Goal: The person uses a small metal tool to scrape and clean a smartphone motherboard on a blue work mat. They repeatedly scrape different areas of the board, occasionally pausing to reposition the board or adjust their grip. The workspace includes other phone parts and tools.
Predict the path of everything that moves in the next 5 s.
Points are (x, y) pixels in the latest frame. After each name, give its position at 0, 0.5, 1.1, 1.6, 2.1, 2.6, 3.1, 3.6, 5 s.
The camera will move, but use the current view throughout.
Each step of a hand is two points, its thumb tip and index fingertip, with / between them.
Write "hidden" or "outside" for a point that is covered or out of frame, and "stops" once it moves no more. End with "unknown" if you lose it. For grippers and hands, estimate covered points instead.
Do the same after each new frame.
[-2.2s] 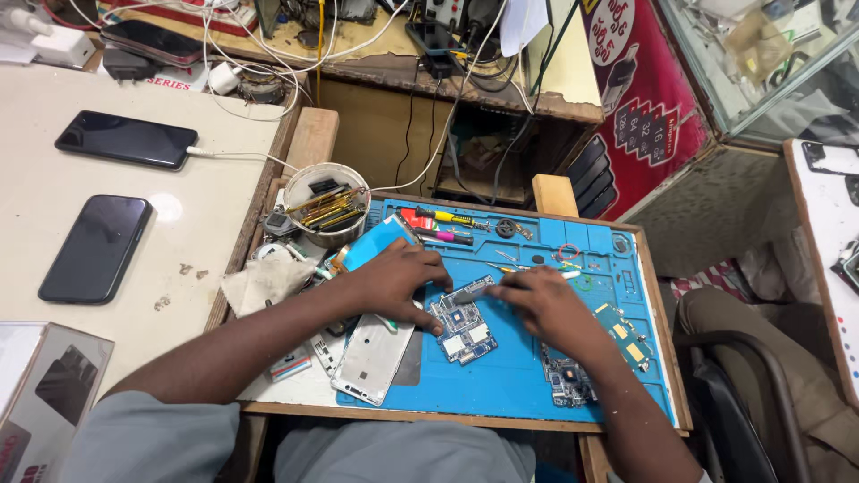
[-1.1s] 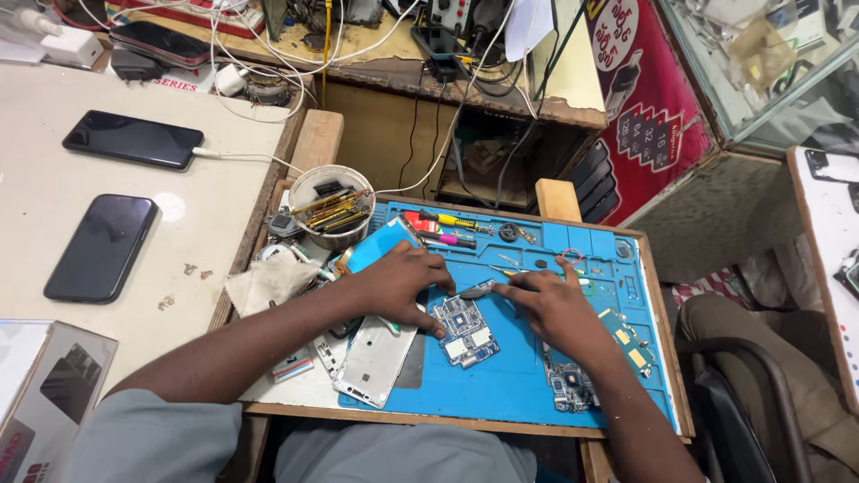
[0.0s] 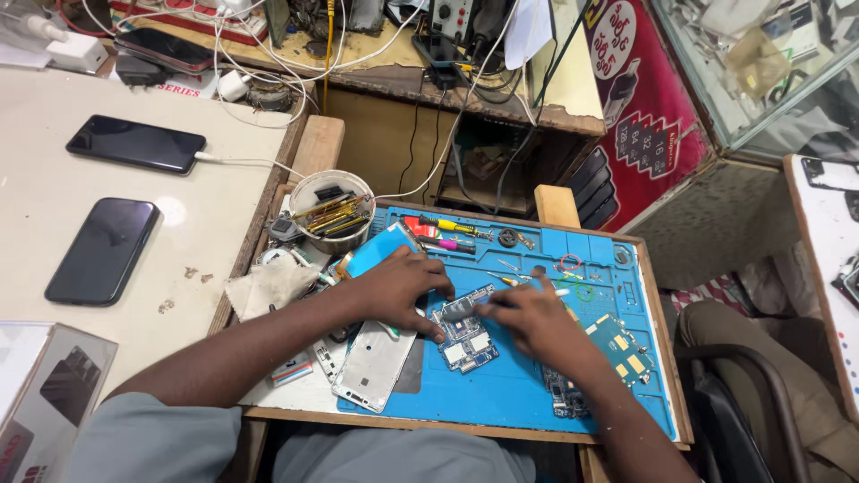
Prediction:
small dark cleaning tool: (471, 311) (465, 319) (461, 315) (465, 328) (459, 321) (477, 300) (463, 318) (462, 325) (471, 307)
left hand: (437, 346)/(446, 299) (438, 345)/(447, 297) (437, 347)/(448, 299) (437, 347)/(447, 299) (438, 347)/(448, 299) (437, 348)/(459, 288) (436, 347)/(461, 290) (438, 348)/(453, 299) (435, 346)/(452, 295)
right hand: (509, 326)/(480, 311) (507, 335)/(472, 316) (499, 335)/(464, 314) (502, 344)/(466, 327) (501, 344)/(460, 318) (517, 331)/(483, 297) (502, 342)/(467, 318) (502, 345)/(465, 324) (507, 335)/(473, 304)

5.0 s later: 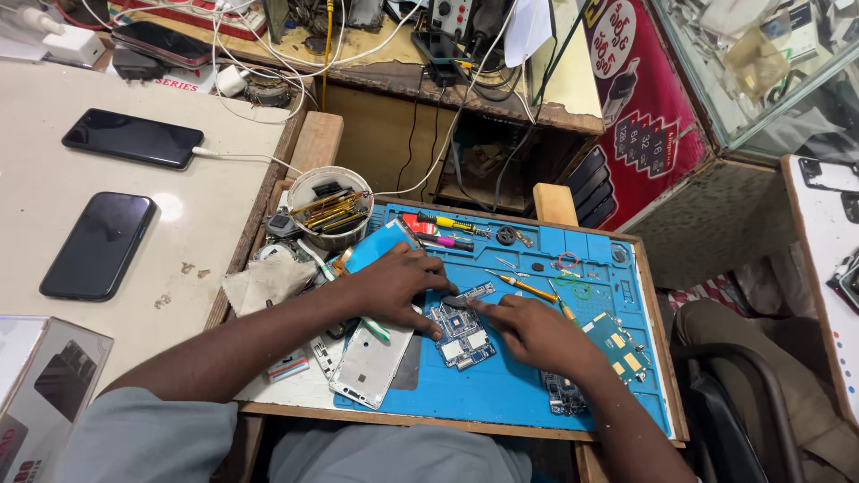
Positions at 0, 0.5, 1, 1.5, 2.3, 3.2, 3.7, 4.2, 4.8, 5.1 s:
small dark cleaning tool: (468, 305) (462, 319) (466, 329) (470, 306) (467, 311) (459, 330) (465, 310) (484, 305) (504, 299) (511, 296)
left hand: (432, 343)/(449, 293) (436, 345)/(456, 301) (435, 346)/(455, 300) (434, 345)/(453, 301) (432, 345)/(464, 284) (429, 351)/(452, 294) stops
right hand: (504, 332)/(470, 302) (499, 341)/(462, 318) (497, 343)/(463, 325) (505, 332)/(468, 303) (504, 336)/(466, 306) (495, 347)/(459, 328) (503, 337)/(464, 306) (510, 327)/(489, 303) (528, 317)/(511, 294) (532, 315)/(517, 292)

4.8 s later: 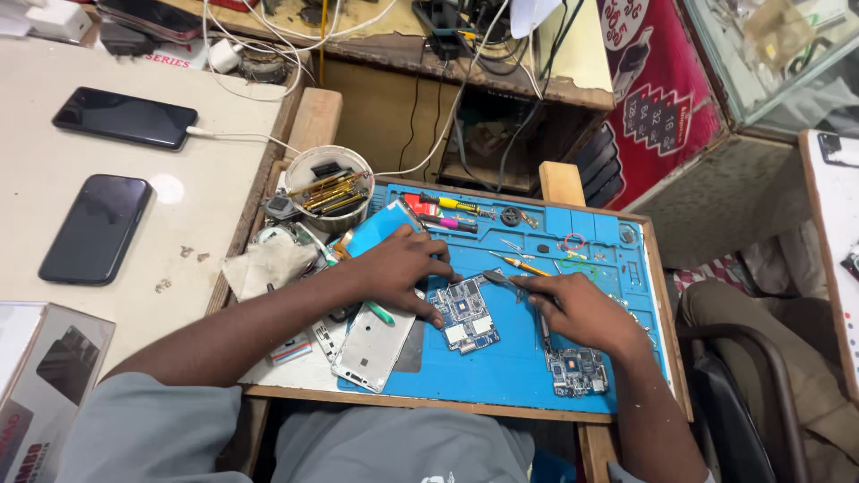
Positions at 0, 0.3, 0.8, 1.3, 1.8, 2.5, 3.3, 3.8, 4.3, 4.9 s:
small dark cleaning tool: (507, 284) (514, 281) (520, 278) (491, 289) (471, 299) (475, 321) (482, 320) (473, 297) (489, 278) (504, 280)
right hand: (531, 302)/(514, 279) (536, 300)/(520, 278) (537, 296)/(528, 281) (513, 307)/(499, 291) (501, 324)/(477, 294) (507, 337)/(483, 320) (513, 332)/(492, 318) (501, 313)/(482, 291) (521, 305)/(503, 275) (532, 306)/(520, 281)

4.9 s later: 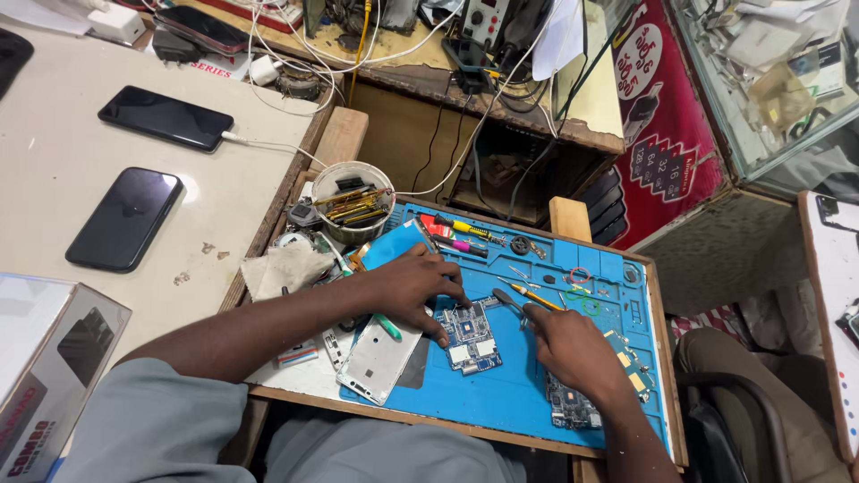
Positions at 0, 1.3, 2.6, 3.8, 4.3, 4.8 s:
small dark cleaning tool: (514, 305) (480, 331) (494, 331) (503, 302) (515, 305) (494, 312)
right hand: (540, 333)/(530, 307) (503, 350)/(491, 332) (519, 344)/(508, 331) (528, 330)/(509, 291) (539, 334)/(518, 293) (513, 351)/(497, 309)

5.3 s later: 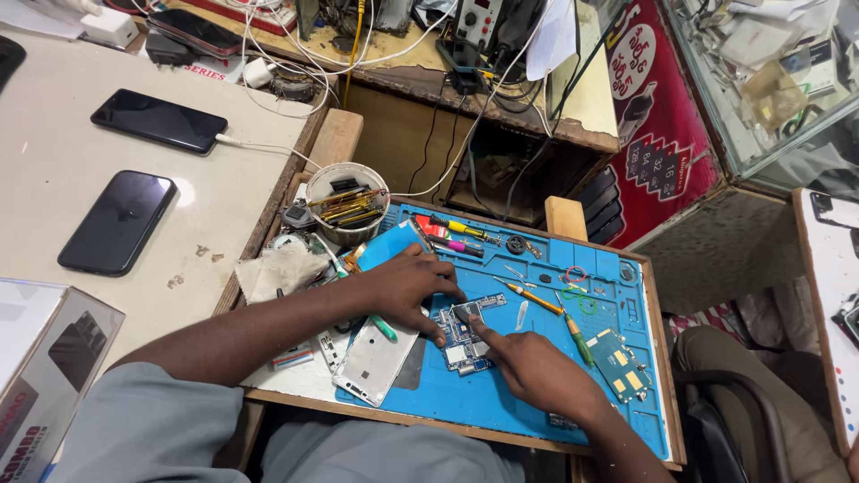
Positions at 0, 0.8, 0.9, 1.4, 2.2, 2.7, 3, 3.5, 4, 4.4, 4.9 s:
small dark cleaning tool: (472, 323) (459, 339) (460, 339) (472, 347) (477, 338) (464, 323) (478, 310) (499, 305) (505, 299) (490, 303) (482, 312)
right hand: (495, 362)/(473, 318) (486, 366)/(457, 331) (486, 367)/(456, 331) (499, 375)/(471, 344) (511, 359)/(475, 331) (499, 356)/(461, 314) (504, 340)/(477, 302) (521, 334)/(498, 295) (525, 329)/(505, 287) (512, 338)/(493, 295) (506, 343)/(483, 305)

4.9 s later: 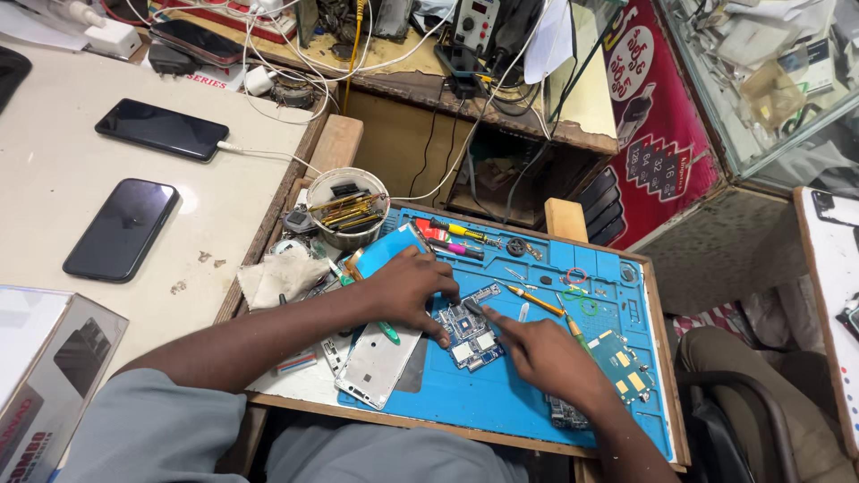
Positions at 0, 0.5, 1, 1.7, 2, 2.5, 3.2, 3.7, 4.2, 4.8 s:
small dark cleaning tool: (482, 313) (472, 323) (463, 335) (463, 332) (460, 327) (489, 300) (483, 308) (465, 332) (478, 348) (473, 333)
right hand: (507, 344)/(483, 306) (498, 356)/(467, 313) (492, 364)/(460, 328) (487, 356)/(462, 329) (479, 349)/(455, 321) (503, 325)/(489, 295) (503, 340)/(483, 301) (500, 362)/(462, 323) (504, 367)/(487, 350) (496, 353)/(469, 327)

